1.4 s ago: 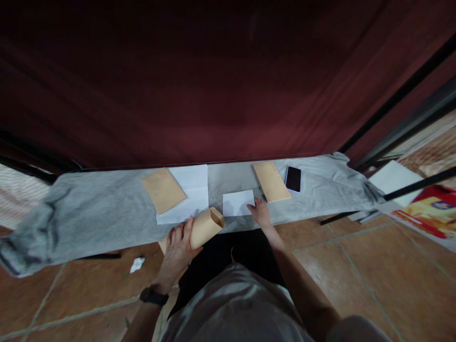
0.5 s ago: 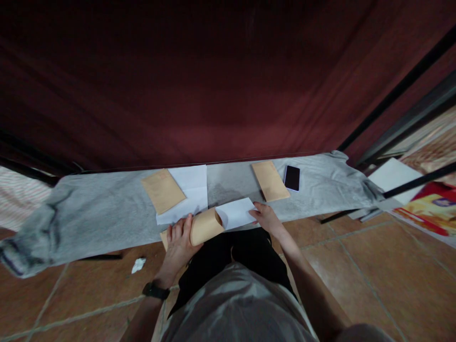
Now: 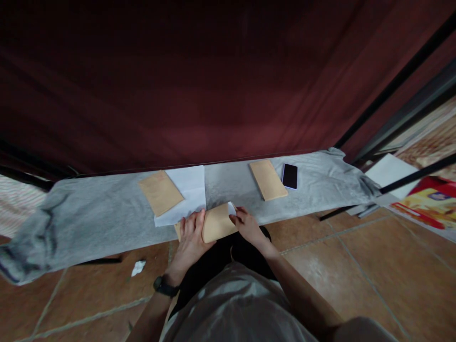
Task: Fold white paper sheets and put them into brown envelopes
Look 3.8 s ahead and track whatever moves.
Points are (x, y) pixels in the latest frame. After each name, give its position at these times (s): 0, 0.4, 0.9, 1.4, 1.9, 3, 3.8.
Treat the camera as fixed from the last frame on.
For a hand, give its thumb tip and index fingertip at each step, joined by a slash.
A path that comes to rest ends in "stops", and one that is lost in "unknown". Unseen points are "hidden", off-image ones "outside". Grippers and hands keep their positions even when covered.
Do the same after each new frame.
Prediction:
brown envelope: (208, 225) (210, 225) (214, 224) (216, 223) (226, 193) (231, 187) (231, 190)
left hand: (211, 237)/(202, 211) (211, 238)/(207, 211) (213, 237)/(211, 210) (216, 235)/(214, 209) (221, 216)/(205, 205) (237, 200)/(239, 190) (230, 216)/(234, 208)
right hand: (232, 217)/(228, 220) (234, 219)/(231, 219) (236, 217)/(234, 220) (240, 215)/(241, 207) (244, 210)/(245, 207) (241, 218)/(237, 207) (242, 211)/(238, 210)

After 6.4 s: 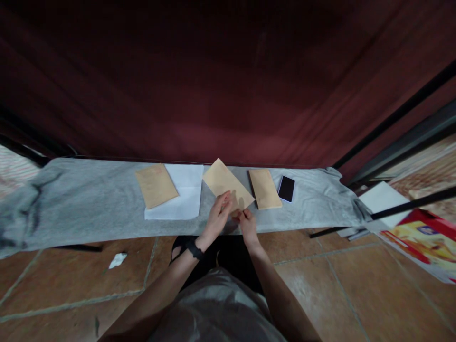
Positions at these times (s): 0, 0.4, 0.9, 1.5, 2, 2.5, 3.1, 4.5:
brown envelope: (228, 187) (228, 197) (228, 198) (226, 199) (226, 198) (227, 197) (226, 197) (267, 190)
left hand: (229, 202)/(231, 193) (231, 214)/(232, 206) (231, 205)/(233, 196) (230, 206)/(232, 198) (224, 229)/(232, 222) (226, 227)/(235, 221) (224, 227)/(230, 227) (187, 223)/(192, 215)
right hand: (238, 211)/(233, 214) (231, 217)/(228, 221) (229, 228)/(232, 213) (240, 222)/(234, 214) (242, 222)/(237, 216) (247, 223)/(236, 218) (246, 217)/(241, 209) (266, 208)/(262, 211)

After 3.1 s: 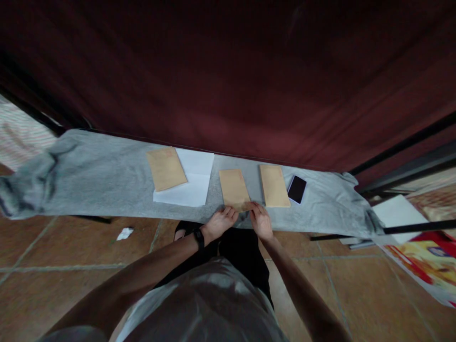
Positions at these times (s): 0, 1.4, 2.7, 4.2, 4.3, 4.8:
brown envelope: (234, 189) (276, 187) stops
white paper sheet: (189, 178) (189, 178) (192, 177) (233, 196) stops
left hand: (230, 219)/(236, 219) (194, 210)/(198, 203) (198, 198)/(193, 203) (231, 190)/(234, 181) (229, 187)/(231, 178) (222, 178)/(220, 169)
right hand: (252, 212)/(248, 204) (274, 206)/(270, 208) (246, 205)/(245, 207) (230, 185)/(229, 177) (231, 184)/(231, 177) (242, 179)/(248, 172)

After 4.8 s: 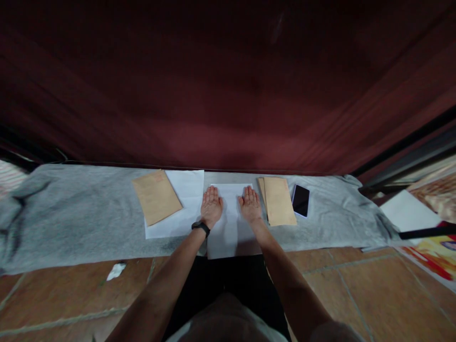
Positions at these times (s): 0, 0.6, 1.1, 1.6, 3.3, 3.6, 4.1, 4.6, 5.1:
white paper sheet: (233, 217) (233, 216) (234, 218) (235, 213) (235, 217) (231, 200) (239, 204) (234, 234) (235, 233)
left hand: (219, 199)/(216, 188) (227, 237)/(225, 221) (220, 250)/(217, 231) (225, 248)/(232, 233) (223, 204)/(218, 202) (225, 190)/(219, 190) (208, 210)/(218, 211) (204, 249)/(221, 242) (236, 235)/(240, 226)
right hand: (241, 197)/(247, 188) (236, 235)/(239, 220) (260, 244)/(262, 228) (244, 242)/(244, 226) unknown

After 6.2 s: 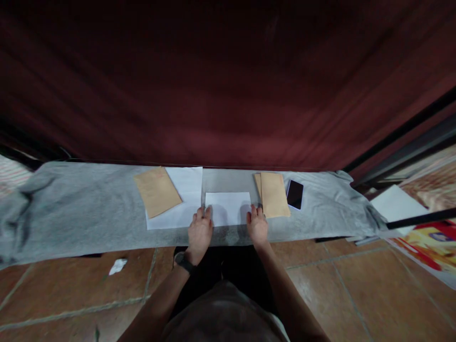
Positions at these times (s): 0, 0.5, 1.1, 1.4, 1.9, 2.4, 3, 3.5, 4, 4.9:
white paper sheet: (229, 208) (230, 207) (229, 207) (229, 207) (230, 208) (228, 208) (229, 210) (236, 199) (225, 210) (226, 209)
left hand: (210, 220)/(211, 207) (227, 221)/(229, 206) (222, 207)/(220, 194) (219, 206)/(214, 193) (226, 217)/(225, 204) (223, 221)/(217, 208) (220, 228)/(215, 215) (236, 217)/(231, 205) (240, 224)/(242, 228) (226, 212)/(225, 199)
right hand: (250, 213)/(250, 206) (228, 209)/(227, 201) (229, 204)/(232, 194) (236, 205)/(243, 194) (239, 216)/(243, 205) (240, 225)/(245, 211) (250, 214)/(250, 212) (245, 207)/(241, 207) (243, 218)/(237, 212) (230, 209)/(230, 198)

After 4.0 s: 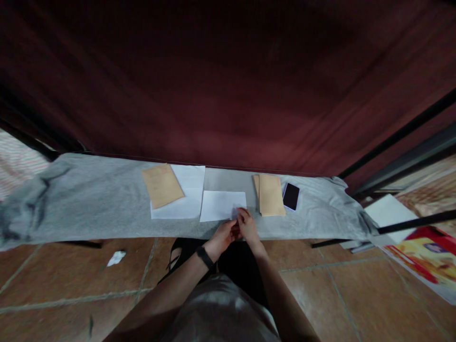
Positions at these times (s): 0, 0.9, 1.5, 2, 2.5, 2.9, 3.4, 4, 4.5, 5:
white paper sheet: (224, 206) (224, 206) (224, 206) (224, 205) (225, 205) (224, 205) (224, 206) (224, 205) (223, 206) (228, 185)
left hand: (236, 219)/(238, 223) (224, 208)/(224, 197) (218, 210)/(213, 198) (225, 207)/(227, 196) (223, 203)/(220, 192) (223, 218)/(225, 206) (219, 227)/(224, 215) (218, 231)/(217, 216) unknown
right hand: (240, 214)/(234, 208) (228, 205)/(229, 196) (237, 211)/(243, 200) (228, 205)/(228, 197) (230, 202)/(233, 192) (232, 203)/(235, 194) (238, 215)/(242, 205) (243, 220)/(244, 210) (242, 211)/(244, 209) (251, 193)/(247, 191)

